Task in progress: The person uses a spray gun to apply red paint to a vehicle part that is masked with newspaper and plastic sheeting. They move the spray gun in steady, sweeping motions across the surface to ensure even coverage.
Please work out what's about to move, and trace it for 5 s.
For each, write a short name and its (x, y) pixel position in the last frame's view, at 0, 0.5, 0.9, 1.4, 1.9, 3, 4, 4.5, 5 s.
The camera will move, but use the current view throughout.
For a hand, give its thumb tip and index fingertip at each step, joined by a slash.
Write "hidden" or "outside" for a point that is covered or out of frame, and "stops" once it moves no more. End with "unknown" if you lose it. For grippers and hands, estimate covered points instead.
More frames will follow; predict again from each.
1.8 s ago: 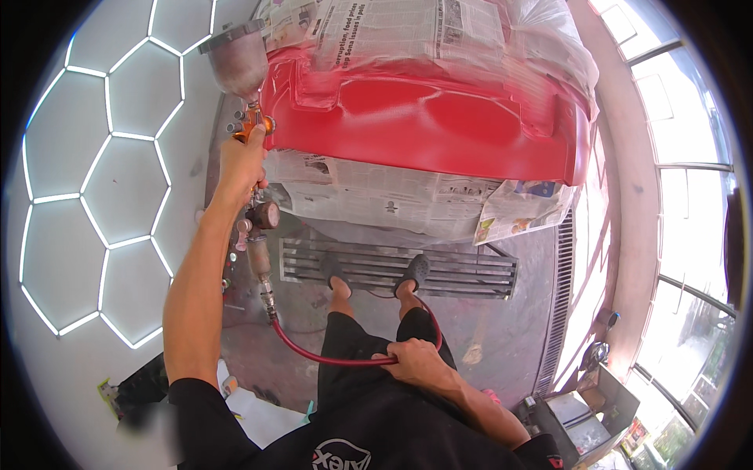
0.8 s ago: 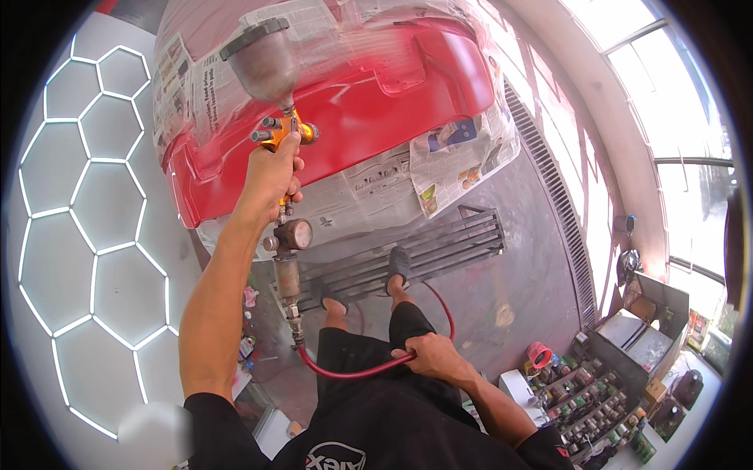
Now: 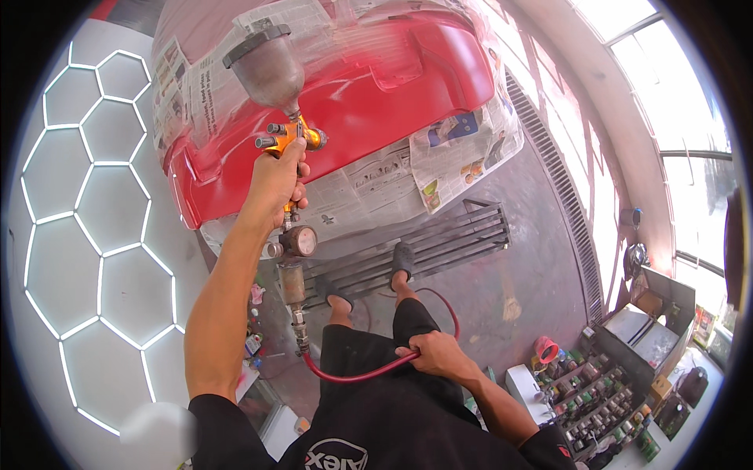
orange spray gun with grey cup: (293, 135) (212, 192) (183, 220) (169, 232) (202, 213) (384, 116) (215, 213) (185, 233) (171, 238)
red air hose: (365, 376) (344, 385) (328, 385) (320, 375) (343, 380) (384, 364) (338, 392) (323, 386) (314, 377)
left hand: (302, 139)/(302, 158) (220, 193)/(227, 210) (189, 221)/(197, 234) (174, 233)/(185, 245) (210, 217)/(219, 231) (391, 125)/(386, 144) (221, 217)/(230, 232) (191, 235)/(201, 249) (177, 240)/(186, 251)
right hand: (398, 352)/(420, 355) (366, 360)/(390, 357) (347, 363)/(370, 359) (337, 363)/(360, 358) (363, 356)/(386, 354) (412, 347)/(430, 352) (357, 360)/(377, 358) (339, 363)/(360, 358) (330, 362)/(351, 357)

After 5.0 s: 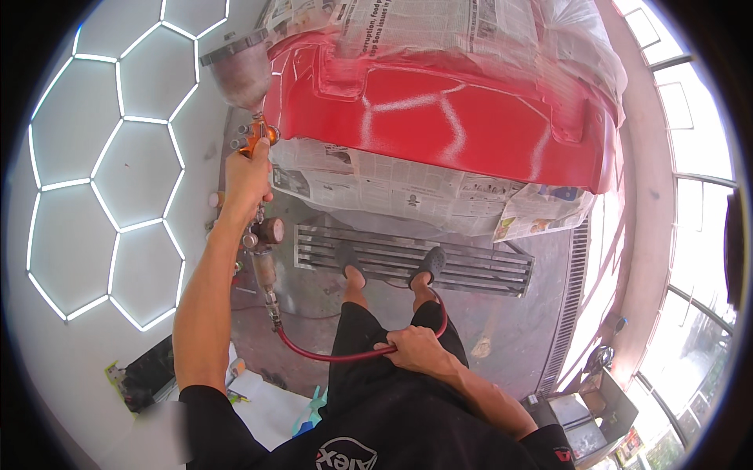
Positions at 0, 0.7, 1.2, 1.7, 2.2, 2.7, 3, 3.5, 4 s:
orange spray gun with grey cup: (258, 134) (360, 144) (471, 159) (555, 178) (430, 134) (314, 121) (282, 116) (430, 97) (512, 241)
red air hose: (349, 357) (369, 374) (397, 375) (424, 369) (398, 374) (374, 369) (368, 360) (404, 360) hidden
left hand: (267, 139)/(267, 158) (370, 153)/(359, 179) (479, 172)/(462, 191) (558, 190)/(542, 199) (438, 148)/(429, 167) (323, 127)/(319, 149) (293, 123)/(289, 142) (437, 110)/(429, 128) (538, 274)/(522, 253)
right hand: (377, 348)/(396, 348) (397, 355)/(413, 358) (426, 358)/(439, 362) (446, 358)/(458, 365) (424, 356)/(440, 360) (406, 353)/(422, 354) (399, 348)/(418, 348) (429, 355)/(442, 350) (491, 304)/(529, 261)

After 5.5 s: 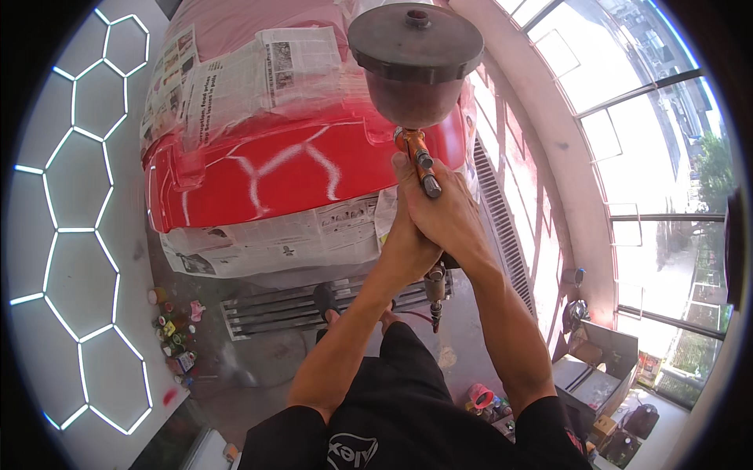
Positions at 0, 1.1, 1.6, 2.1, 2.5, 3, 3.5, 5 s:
orange spray gun with grey cup: (415, 150) (357, 114) (381, 129) (377, 118) (376, 86) (383, 101) (382, 101) (391, 104)
red air hose: (416, 315) (357, 367) (363, 382) (351, 376) (355, 355) (345, 358) (335, 357) (335, 389)
left hand: (453, 224)/(434, 179) (370, 112)/(367, 133) (391, 132)/(387, 155) (389, 118)/(384, 132) (387, 85)/(378, 104) (393, 102)/(382, 120) (391, 102)/(383, 118) (409, 97)/(396, 112)
right hand: (405, 159)/(425, 185) (391, 376)/(408, 387) (398, 394)/(419, 401) (393, 395)/(410, 397) (385, 387)/(402, 392) (378, 387)/(395, 392) (369, 387)/(383, 390) (386, 382)/(404, 392)

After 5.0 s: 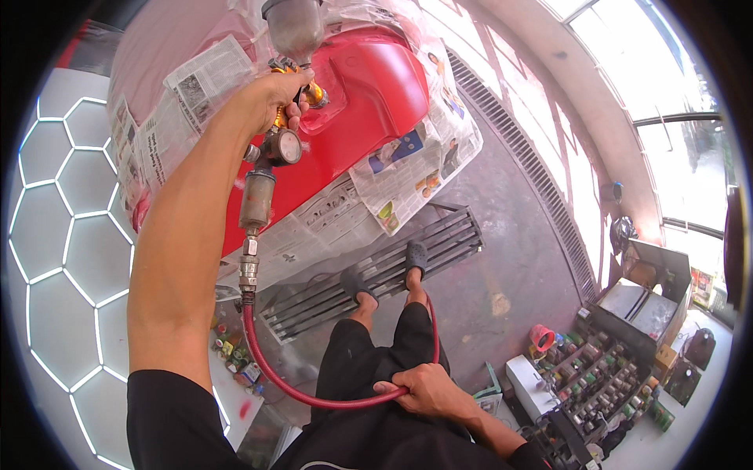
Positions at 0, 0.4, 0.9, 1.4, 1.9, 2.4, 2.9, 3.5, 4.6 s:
orange spray gun with grey cup: (294, 89) (284, 93) (304, 94) (312, 112) (413, 142) (356, 83) (344, 104) (344, 113) (319, 107)
red air hose: (329, 404) (354, 409) (385, 404) (408, 396) (469, 289) (474, 224) (488, 216) (482, 214) (447, 304)
left hand: (310, 71)/(305, 94) (299, 77)/(296, 102) (318, 82)/(313, 104) (331, 116)/(326, 143) (465, 146)/(411, 151) (396, 330)/(368, 326) (397, 414)/(399, 422) (393, 408)/(391, 408) (353, 363)/(355, 364)
right hand: (378, 390)/(406, 394) (404, 387)/(432, 387) (439, 376)/(461, 376) (454, 379)/(456, 354) (416, 205)/(410, 155) (352, 86)/(359, 108) (341, 107)/(345, 115) (343, 116)/(348, 126) (308, 107)/(331, 122)

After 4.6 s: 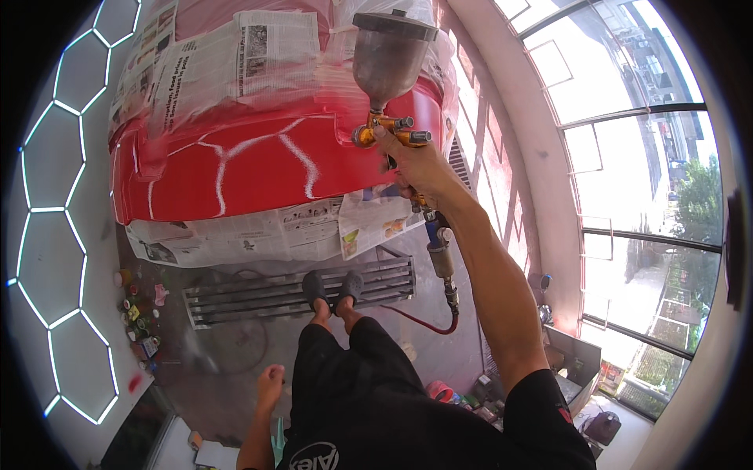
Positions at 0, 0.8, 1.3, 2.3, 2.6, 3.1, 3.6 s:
orange spray gun with grey cup: (384, 130) (430, 143) (381, 165) (378, 173) (381, 174) (446, 174) (376, 196)
red air hose: (426, 325) (414, 330) (396, 332) (390, 356) (399, 351) stops
left hand: (281, 367)/(281, 368) (270, 374)/(271, 377) (287, 349)/(286, 350) (389, 253)/(402, 251) (395, 252)/(407, 247) (434, 246)/(443, 245) (388, 280)/(390, 266)
right hand: (381, 128)/(381, 146) (417, 142)/(419, 159) (375, 166)/(374, 178) (369, 178)/(367, 191) (373, 176)/(374, 190) (433, 174)/(431, 190) (374, 201)/(370, 208)

